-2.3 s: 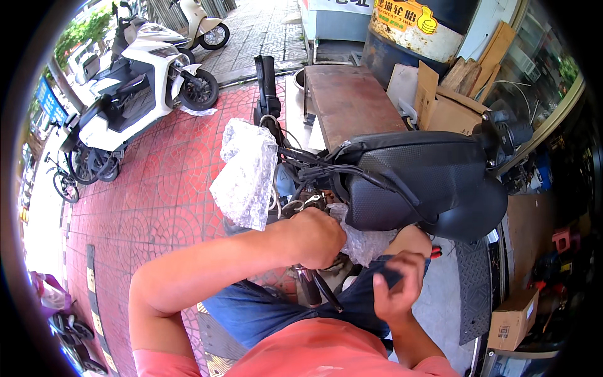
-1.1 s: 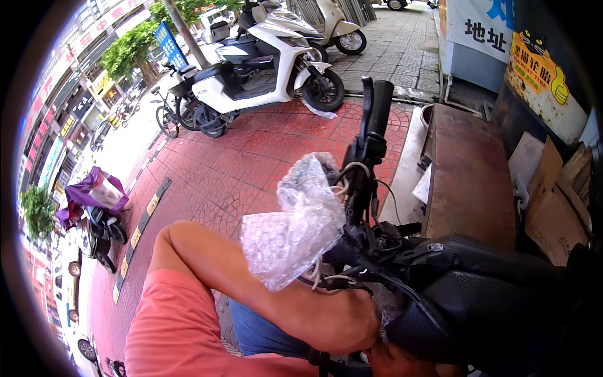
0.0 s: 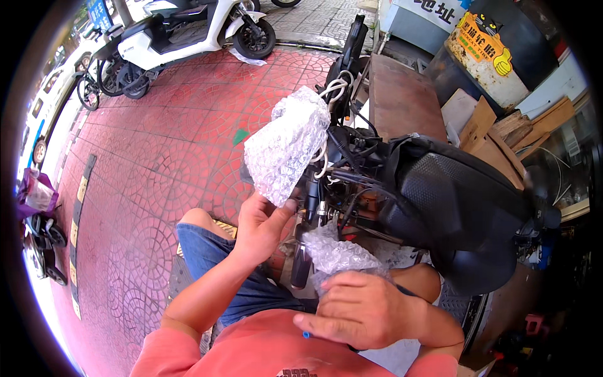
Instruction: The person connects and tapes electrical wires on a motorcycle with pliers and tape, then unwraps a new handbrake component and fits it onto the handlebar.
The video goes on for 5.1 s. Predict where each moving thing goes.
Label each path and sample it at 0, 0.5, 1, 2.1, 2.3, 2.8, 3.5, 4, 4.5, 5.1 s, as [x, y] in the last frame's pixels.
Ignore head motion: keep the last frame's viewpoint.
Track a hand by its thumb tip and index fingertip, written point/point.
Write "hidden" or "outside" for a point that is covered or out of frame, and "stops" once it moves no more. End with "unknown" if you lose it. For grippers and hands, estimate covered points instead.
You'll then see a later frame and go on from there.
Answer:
bubble-wrapped part with black cable: [285, 146] [285, 146] [285, 146] [285, 146] [285, 146] [285, 146] [285, 146] [285, 146] [315, 158] [366, 224]
bubble-wrapped part with blue plug: [339, 254] [360, 226] [363, 222] [387, 276] [396, 275] [368, 306] [243, 344] [223, 313] [205, 276] [290, 297]
black handlebar with levers: [320, 165] [324, 168] [324, 169] [326, 165] [326, 164] [324, 148] stops
left hand: [291, 203]/[296, 191] [303, 199]/[311, 185] [305, 194]/[308, 177] [310, 180]/[316, 176] [309, 185]/[316, 179] [345, 256]/[358, 252] [315, 288]/[315, 298] [293, 303]/[263, 290] [222, 218]/[218, 233] [333, 158]/[320, 135]
right hand: [323, 325]/[305, 315] [348, 273]/[348, 260] [357, 261]/[357, 249] [480, 300]/[454, 278] [500, 298]/[476, 277] outside/[319, 372] [336, 279]/[337, 263] [349, 291]/[361, 274] [461, 132]/[448, 140] unknown

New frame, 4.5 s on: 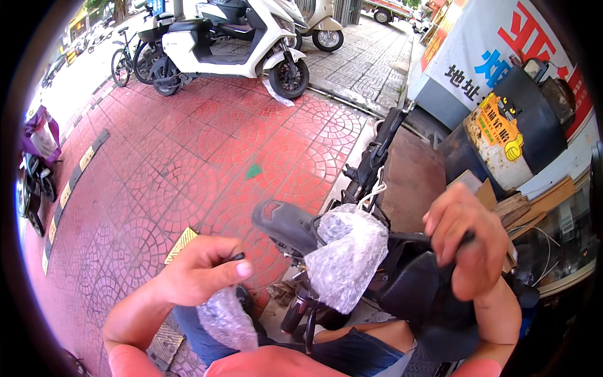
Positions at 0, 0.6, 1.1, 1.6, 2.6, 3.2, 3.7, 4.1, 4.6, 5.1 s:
bubble-wrapped part with black cable: [347, 256] [376, 330] [454, 375] [409, 334] [350, 275] [334, 271] stops
bubble-wrapped part with blue plug: [226, 319] [290, 344] [344, 355] [353, 346] [292, 237] [297, 246] [297, 246] stops
left hand: [245, 271]/[236, 279] [352, 246]/[345, 224] [409, 326]/[419, 281] [389, 302]/[391, 301] [342, 201]/[357, 190] [343, 211]/[348, 203] [342, 214]/[350, 204] stops
right hand: [452, 269]/[444, 257] [553, 303]/[501, 302] [569, 285]/[528, 308] [434, 279]/[411, 280] [392, 220]/[392, 216] [379, 219]/[373, 217] [378, 221]/[369, 216] [376, 222]/[369, 218] [375, 224]/[371, 220] [375, 225]/[373, 224]

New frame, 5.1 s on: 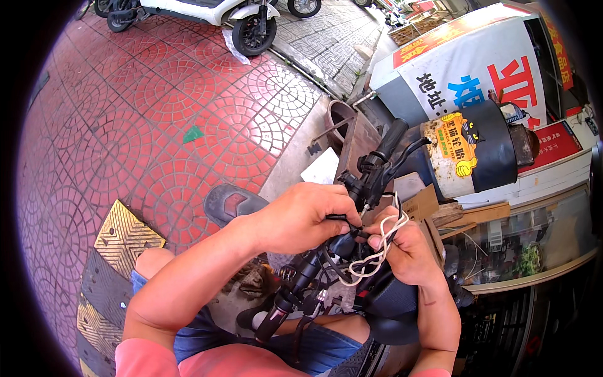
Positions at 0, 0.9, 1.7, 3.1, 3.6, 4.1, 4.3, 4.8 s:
bubble-wrapped part with black cable: [341, 296] [339, 294] [336, 295] [342, 277] stops
bubble-wrapped part with blue plug: [280, 259] hidden [286, 258] [259, 343] [263, 364] [271, 359] [263, 344] [262, 306]
black wiring harness with connectors: hidden hidden hidden [425, 349] [425, 349] [425, 349] [425, 349] [404, 310]
left hand: [342, 229]/[355, 222] [346, 227]/[353, 219] [343, 221]/[348, 212] [306, 305]/[309, 297] [319, 336]/[321, 295] [305, 317]/[314, 304] [281, 301]/[288, 293] [309, 272]/[325, 263]
right hand: [370, 241]/[366, 238] [370, 239]/[374, 238] [368, 234]/[372, 237] [379, 324]/[388, 311] [416, 310]/[425, 305] [331, 305]/[335, 289] [319, 300]/[322, 290] [310, 280]/[308, 265]

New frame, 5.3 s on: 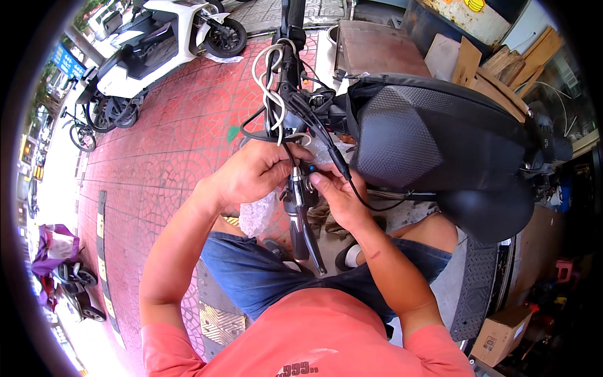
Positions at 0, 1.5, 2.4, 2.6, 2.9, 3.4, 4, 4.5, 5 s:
bubble-wrapped part with blue plug: [258, 214] [277, 219] [274, 217] [275, 222] [272, 223] [267, 210] [252, 206] [253, 204] [261, 201]
black wiring harness with connectors: [327, 143] [338, 154] [334, 156] [335, 155] [335, 155] [332, 154] [338, 150] [324, 152] [325, 152]
left hand: [288, 167]/[306, 163] [287, 163]/[293, 166] [282, 162]/[289, 165] [280, 162]/[288, 165] [281, 162]/[289, 166] [281, 166]/[290, 164] [274, 166]/[292, 162] [274, 167]/[287, 163] [271, 165]/[285, 160]
right hand: [312, 177]/[311, 164] [305, 186]/[302, 170] [303, 186]/[303, 171] [304, 186]/[305, 171] [306, 184]/[308, 170] [308, 183]/[310, 172] [308, 187]/[312, 174] [303, 191]/[301, 184] [303, 187]/[300, 180]

